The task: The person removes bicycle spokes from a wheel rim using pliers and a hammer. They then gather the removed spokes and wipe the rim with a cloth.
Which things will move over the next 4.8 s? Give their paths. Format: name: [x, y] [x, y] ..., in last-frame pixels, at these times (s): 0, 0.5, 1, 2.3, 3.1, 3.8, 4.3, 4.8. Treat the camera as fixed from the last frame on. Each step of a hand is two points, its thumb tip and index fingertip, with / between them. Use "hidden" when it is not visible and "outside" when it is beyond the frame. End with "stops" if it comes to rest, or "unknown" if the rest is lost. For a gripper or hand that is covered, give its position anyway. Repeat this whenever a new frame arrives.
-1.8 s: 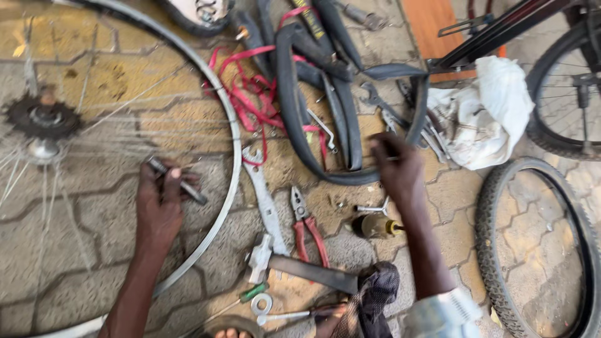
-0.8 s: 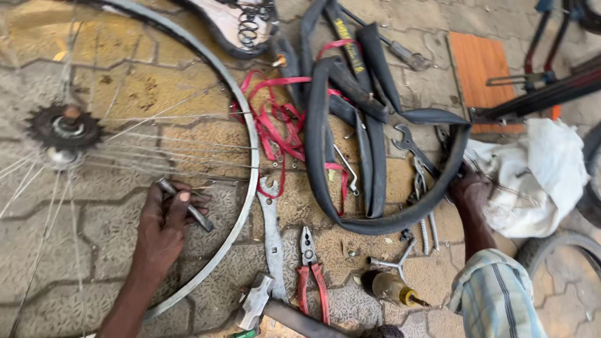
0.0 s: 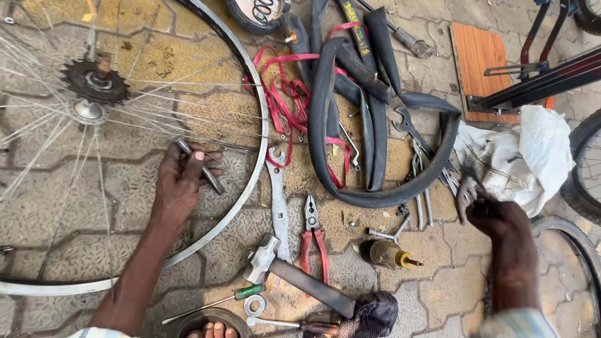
spoked bicycle wheel: [88, 113] [75, 121] [70, 125] [91, 119] [91, 114] [87, 120] [87, 120] [78, 120]
steel chisel: [200, 165] [198, 146] [194, 159] [210, 141] [211, 141] [198, 151] [228, 140] [208, 157]
dark metal pliers: [469, 195] [315, 196] [236, 175] [239, 163] [232, 168] [227, 181] [215, 196] [215, 196]
left hand: [201, 151]/[202, 149] [202, 126]/[207, 122] [201, 144]/[206, 139] [206, 152]/[204, 139] [202, 150]/[205, 150] [197, 141]/[190, 129] [218, 159]/[218, 142] [204, 164]/[200, 160]
right hand: [486, 188]/[483, 187] [359, 206]/[345, 194] [271, 194]/[286, 166] [265, 179]/[281, 165] [231, 187]/[234, 153] [242, 194]/[237, 176] [261, 174]/[277, 155] [264, 190]/[273, 166]

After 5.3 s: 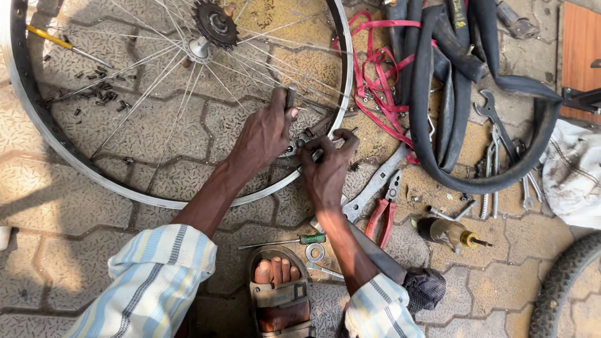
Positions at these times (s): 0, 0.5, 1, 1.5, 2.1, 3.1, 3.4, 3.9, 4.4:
steel chisel: [288, 105] [281, 102] [293, 111] [301, 111] [298, 114] [309, 118] [303, 117] [302, 115] [304, 121]
left hand: [290, 111]/[283, 103] [277, 85]/[278, 82] [296, 96]/[293, 92] [316, 112]/[299, 98] [308, 108]/[288, 90] [298, 130]/[311, 108] [307, 129]/[310, 102] [307, 119]/[309, 96] [293, 134]/[305, 100]
right hand: [301, 149]/[309, 150] [305, 148]/[310, 146] [305, 153]/[311, 149] [312, 158]/[321, 141] [309, 156]/[309, 147] [309, 157]/[311, 153] [308, 155]/[307, 144] [306, 153]/[306, 147] [344, 224]/[360, 210]

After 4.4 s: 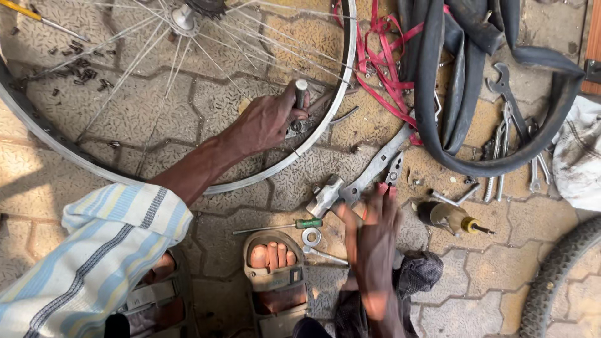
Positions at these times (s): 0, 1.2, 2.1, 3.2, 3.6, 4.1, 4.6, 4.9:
steel chisel: [300, 98] [313, 94] [298, 95] [301, 94] [321, 86] [304, 92] [305, 92] [314, 96]
black-handled hammer: [346, 216] outside [404, 152] [352, 242] stops
left hand: [289, 111]/[302, 74] [298, 108]/[315, 86] [303, 100]/[303, 88] [309, 93]/[299, 89] [305, 105]/[302, 87] [315, 101]/[313, 90] [315, 97]/[324, 96] [321, 104]/[331, 102]
right hand: [342, 207]/[359, 193] [470, 104]/[514, 38] [390, 175]/[413, 141] unknown

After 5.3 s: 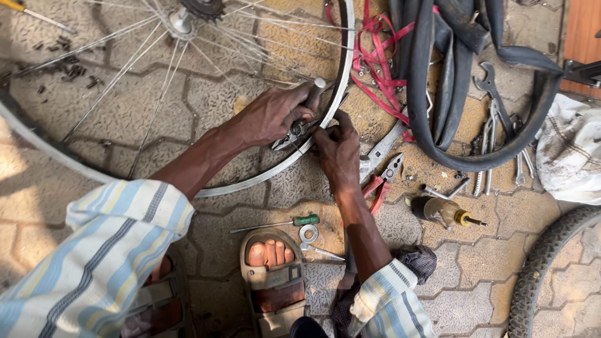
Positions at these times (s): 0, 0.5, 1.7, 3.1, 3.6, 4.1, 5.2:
steel chisel: [313, 98] [311, 106] [320, 108] [315, 115] stops
black-handled hammer: [349, 237] [350, 192] [514, 164] [533, 90] [488, 92] [368, 128] [360, 148]
left hand: [300, 107]/[322, 95] [292, 114]/[313, 107] [285, 116]/[318, 98] [292, 125]/[319, 104] [294, 127]/[327, 98] [299, 129]/[321, 103] [291, 122]/[313, 122]
right hand: [309, 118]/[322, 98] [334, 187]/[356, 170] [515, 140]/[590, 60] [453, 146]/[514, 102] [437, 152]/[479, 84] [357, 151]/[387, 119] [353, 173]/[375, 142]

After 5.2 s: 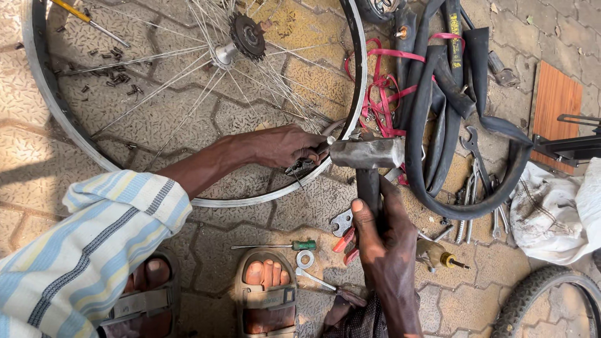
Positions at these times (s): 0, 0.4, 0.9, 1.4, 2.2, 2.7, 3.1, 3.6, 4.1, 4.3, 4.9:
steel chisel: [323, 146] [317, 148] [317, 152] [317, 135] [325, 153] [321, 153] [315, 132] [320, 157] [319, 157] [320, 157] [305, 125]
black-handled hammer: [368, 183] [363, 174] [364, 178] [381, 194] [415, 181] [375, 178] [394, 189] [373, 184] [523, 183] [536, 265] [360, 212]
left hand: [298, 152]/[319, 155] [298, 152]/[329, 144] [311, 162]/[335, 144] [321, 148]/[321, 146] [298, 158]/[333, 144] [311, 159]/[329, 152] [315, 143]/[321, 146] [301, 157]/[323, 153] [299, 156]/[329, 148] [289, 159]/[329, 148] [310, 128]/[308, 132]
right hand: [357, 204]/[376, 180] [365, 191]/[385, 163] [368, 185]/[391, 178] [370, 210]/[383, 192] [398, 196]/[433, 163] [359, 192]/[387, 172] [381, 211]/[392, 198] [356, 205]/[371, 192] [444, 219]/[460, 200] [482, 234]/[514, 208] [355, 225]/[353, 220]

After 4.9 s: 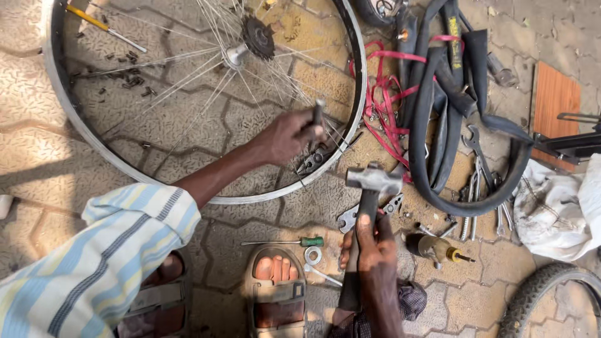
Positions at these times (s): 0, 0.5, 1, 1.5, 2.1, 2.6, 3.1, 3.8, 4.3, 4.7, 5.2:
spoked bicycle wheel: [207, 58] [207, 58] [214, 59] [212, 65] [226, 63] [217, 74] [212, 74] [203, 71] [211, 73] [218, 75] [221, 76]
steel chisel: [316, 122] [243, 142] [237, 187] stops
black-handled hammer: [368, 208] [356, 229] stops
left hand: [318, 128]/[315, 132] [234, 157]/[226, 156] [288, 146]/[294, 149] [295, 161]/[284, 152] [318, 152]/[290, 139] [324, 161]/[313, 147] [319, 159]/[309, 149] [330, 131]/[318, 121] [310, 152]/[307, 152] [292, 100]/[290, 107] [232, 103]/[219, 81]
right hand: [363, 222]/[361, 218] [352, 211]/[354, 208] [310, 162]/[316, 157] [301, 177]/[299, 170] [304, 180]/[311, 168] [329, 169]/[326, 167] [331, 164]/[324, 160] [351, 166]/[338, 157] [338, 175]/[339, 170] [345, 184]/[336, 184] [358, 138]/[363, 131]

